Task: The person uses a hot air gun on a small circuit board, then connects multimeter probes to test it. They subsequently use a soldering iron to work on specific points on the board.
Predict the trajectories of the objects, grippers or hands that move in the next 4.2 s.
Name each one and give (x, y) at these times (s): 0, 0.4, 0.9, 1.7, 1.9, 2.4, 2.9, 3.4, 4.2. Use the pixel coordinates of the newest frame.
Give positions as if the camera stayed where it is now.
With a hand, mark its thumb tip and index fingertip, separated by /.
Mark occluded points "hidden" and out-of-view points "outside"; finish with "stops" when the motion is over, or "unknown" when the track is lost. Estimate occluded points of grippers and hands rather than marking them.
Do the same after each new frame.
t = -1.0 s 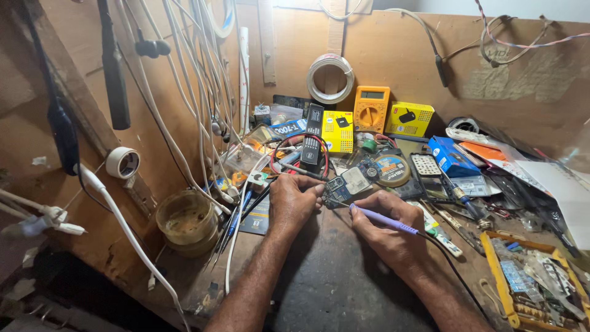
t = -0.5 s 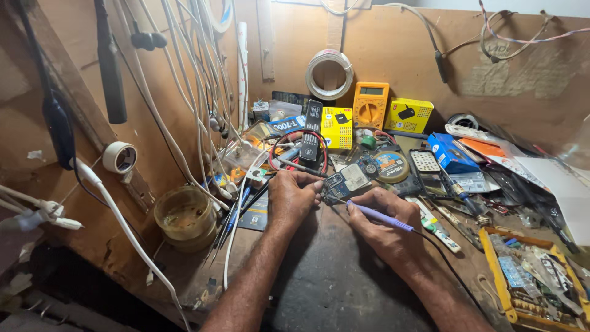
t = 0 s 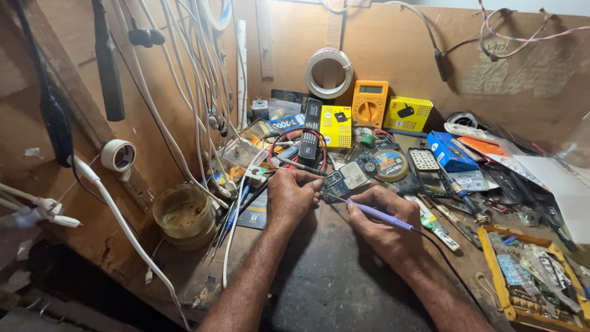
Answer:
purple soldering iron: (380, 215) (380, 215) (380, 215) (378, 215) (379, 215) (378, 216) (379, 216) (395, 204) (382, 217)
right hand: (350, 207)/(353, 202) (349, 207)/(353, 202) (349, 207)/(353, 202) (349, 207)/(353, 201) (350, 208)/(353, 202) (349, 208)/(352, 204) (348, 208)/(352, 202) (362, 195)/(362, 187) (349, 212)/(351, 206)

